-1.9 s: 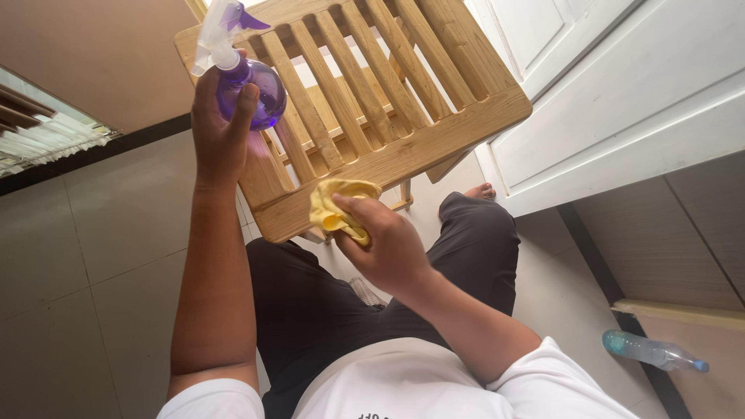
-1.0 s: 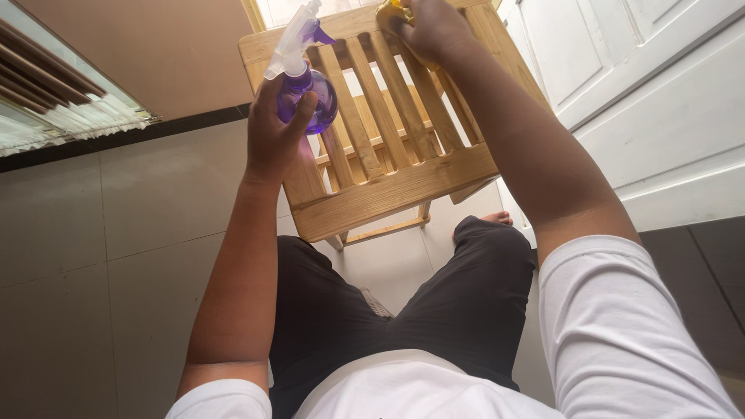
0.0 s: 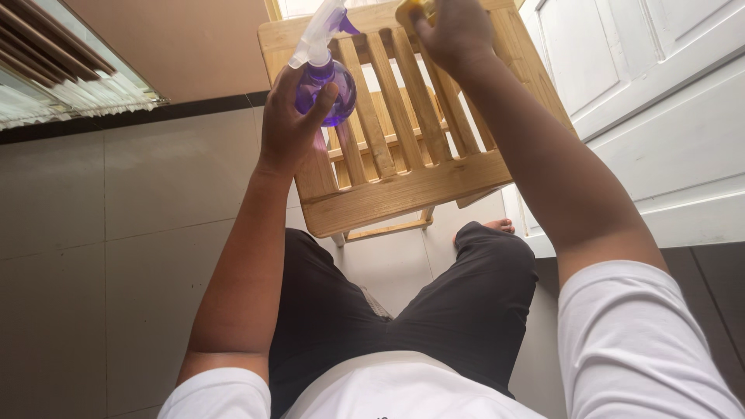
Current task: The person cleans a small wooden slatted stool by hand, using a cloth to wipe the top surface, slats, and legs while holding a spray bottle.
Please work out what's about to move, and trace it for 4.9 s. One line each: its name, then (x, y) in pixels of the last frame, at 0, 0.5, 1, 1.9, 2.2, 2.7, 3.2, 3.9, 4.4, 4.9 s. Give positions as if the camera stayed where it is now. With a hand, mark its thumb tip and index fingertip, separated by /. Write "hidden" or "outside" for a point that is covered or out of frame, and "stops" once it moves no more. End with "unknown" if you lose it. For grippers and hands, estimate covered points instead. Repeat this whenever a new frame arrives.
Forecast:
purple spray bottle: (321, 79) (322, 79) (323, 81) (322, 81) (320, 79) (323, 79) (332, 77) (423, 100) (419, 105) (417, 105)
yellow cloth: (417, 13) (468, 169) (377, 21) (587, 147) (452, 173) (587, 153) (471, 212) (454, 194) (545, 178) (360, 224)
left hand: (335, 88)/(322, 62) (336, 90)/(320, 57) (338, 91)/(318, 56) (337, 90)/(322, 59) (333, 89)/(320, 55) (331, 88)/(320, 56) (347, 103)/(326, 58) (441, 141)/(428, 83) (437, 145)/(425, 86) (434, 146)/(422, 87)
right hand: (407, 15)/(426, 7) (459, 188)/(457, 165) (372, 38)/(380, 17) (584, 134)/(588, 128) (434, 187)/(446, 162) (573, 145)/(605, 130) (475, 218)/(483, 198) (451, 213)/(467, 189) (566, 185)/(565, 174) (369, 235)/(374, 220)

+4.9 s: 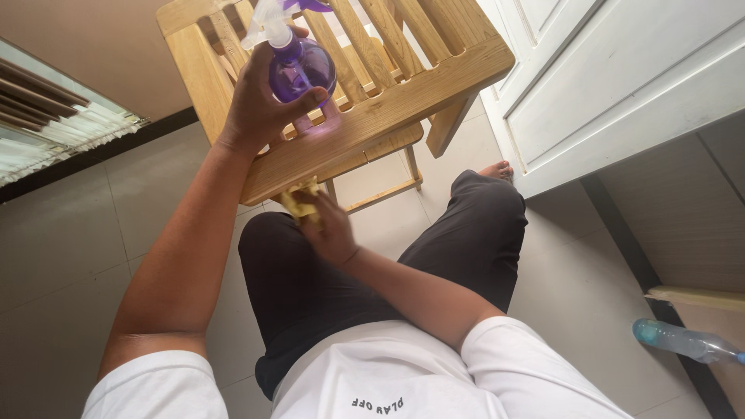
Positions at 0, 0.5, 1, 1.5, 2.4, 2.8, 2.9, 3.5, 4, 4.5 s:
purple spray bottle: (296, 58) (294, 64) (294, 66) (290, 65) (286, 70) (285, 68) (287, 67) (290, 70) (289, 73) (292, 68)
yellow cloth: (299, 200) (454, 117) (333, 218) (395, 140) (295, 192) (468, 129) (522, 103) (262, 248) (410, 123) (400, 167)
left hand: (325, 98)/(300, 38) (324, 101)/(300, 46) (324, 105)/(301, 50) (319, 104)/(296, 53) (317, 106)/(296, 46) (315, 106)/(294, 47) (315, 104)/(294, 50) (319, 106)/(299, 49) (317, 111)/(294, 48) (321, 107)/(299, 44)
right hand: (311, 210)/(313, 194) (480, 105)/(492, 98) (348, 236)/(341, 201) (386, 154)/(394, 139) (304, 208)/(303, 172) (471, 138)/(492, 115) (524, 102)/(553, 91) (266, 261)/(270, 228) (397, 143)/(415, 122) (389, 187)/(403, 160)

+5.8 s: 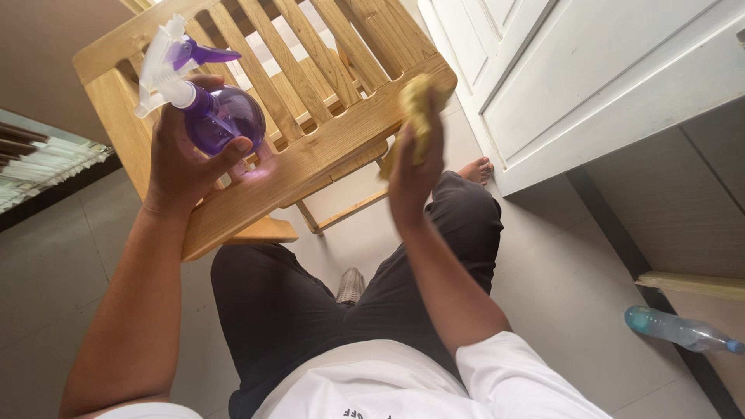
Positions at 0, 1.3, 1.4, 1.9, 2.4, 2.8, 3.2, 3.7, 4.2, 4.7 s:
yellow cloth: (416, 116) (399, 123) (391, 122) (185, 273) (364, 118) (405, 139) (422, 129) (446, 121) (422, 157) (422, 140)
left hand: (252, 145)/(215, 89) (249, 150)/(220, 84) (247, 150)/(220, 83) (242, 149)/(224, 82) (245, 145)/(223, 75) (244, 144)/(217, 81) (247, 149)/(213, 88) stops
right hand: (407, 128)/(427, 101) (390, 124)/(402, 98) (380, 125)/(395, 94) (202, 305)/(170, 257) (347, 121)/(364, 95) (405, 134)/(401, 119) (431, 129)/(419, 128) (459, 124)/(444, 116) (430, 153)/(421, 160) (425, 141)/(415, 140)

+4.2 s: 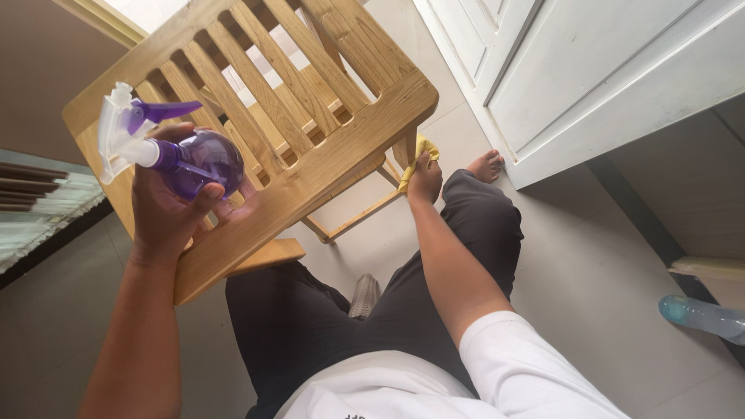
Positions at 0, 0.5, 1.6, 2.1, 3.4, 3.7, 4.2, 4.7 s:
purple spray bottle: (184, 158) (183, 155) (175, 164) (190, 160) (184, 161) (184, 158) (220, 147) (215, 162)
yellow cloth: (419, 158) (413, 145) (411, 169) (388, 186) (416, 156) (407, 169) (264, 267) (284, 257)
left hand: (223, 190)/(186, 136) (219, 188)/(185, 134) (216, 194)/(178, 137) (228, 191)/(191, 136) (222, 194)/(189, 132) (223, 193)/(193, 129) (241, 183)/(226, 121) (233, 190)/(222, 139)
right hand: (426, 154)/(419, 161) (416, 147)/(407, 145) (418, 165)/(414, 171) (389, 175)/(383, 181) (419, 133)/(412, 146) (429, 158)/(413, 158) (276, 246)/(280, 231) (288, 238)/(288, 229)

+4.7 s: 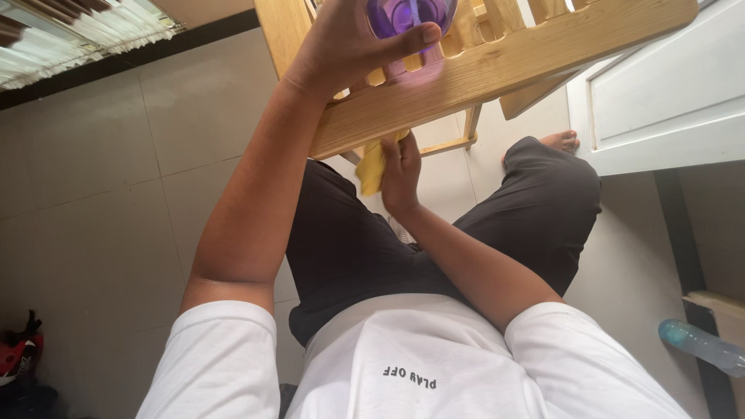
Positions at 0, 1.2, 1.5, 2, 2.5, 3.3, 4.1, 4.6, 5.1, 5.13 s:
purple spray bottle: (411, 14) (413, 15) (408, 8) outside outside (371, 7) outside (357, 50) (396, 84) (394, 86)
yellow cloth: (374, 164) (375, 180) (365, 168) (395, 188) (643, 43) (461, 114) (456, 118) (468, 137) (451, 201) (452, 200)
left hand: (431, 51)/outside (432, 46)/outside (424, 46)/outside (426, 55)/outside (430, 25)/outside (411, 9)/outside outside (462, 26)/(420, 36) (509, 61)/(440, 68) (505, 66)/(435, 71)
right hand: (388, 145)/(384, 138) (377, 167)/(383, 160) (377, 157)/(376, 153) (394, 170)/(394, 184) (654, 14)/(662, 15) (446, 119)/(464, 116) (443, 125)/(462, 121) (457, 148)/(471, 143) (444, 206)/(454, 197) (445, 205)/(456, 196)

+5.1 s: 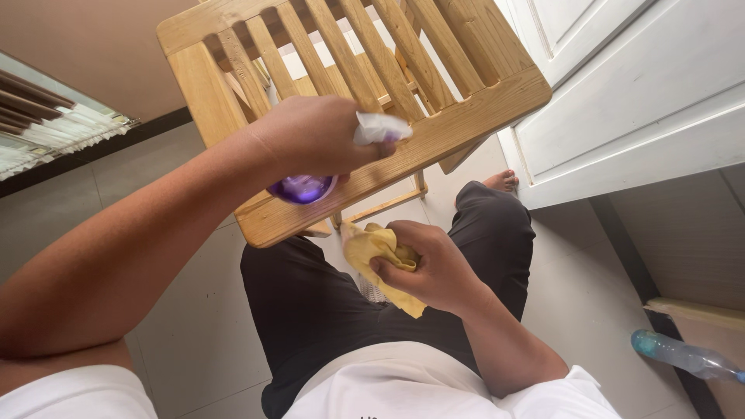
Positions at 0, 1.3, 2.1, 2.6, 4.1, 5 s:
purple spray bottle: (312, 175) (215, 88) (219, 83) (227, 87) (211, 95) (208, 90)
yellow cloth: (378, 261) (387, 157) (367, 47) hidden (275, 63) (392, 113)
left hand: (398, 151)/(347, 156) (210, 75)/(206, 53) (228, 88)/(231, 55) (238, 88)/(237, 58) (223, 95)/(216, 66) (223, 91)/(219, 61)
right hand: (372, 267)/(383, 256) (390, 175)/(393, 138) (356, 38)/(369, 23) unknown

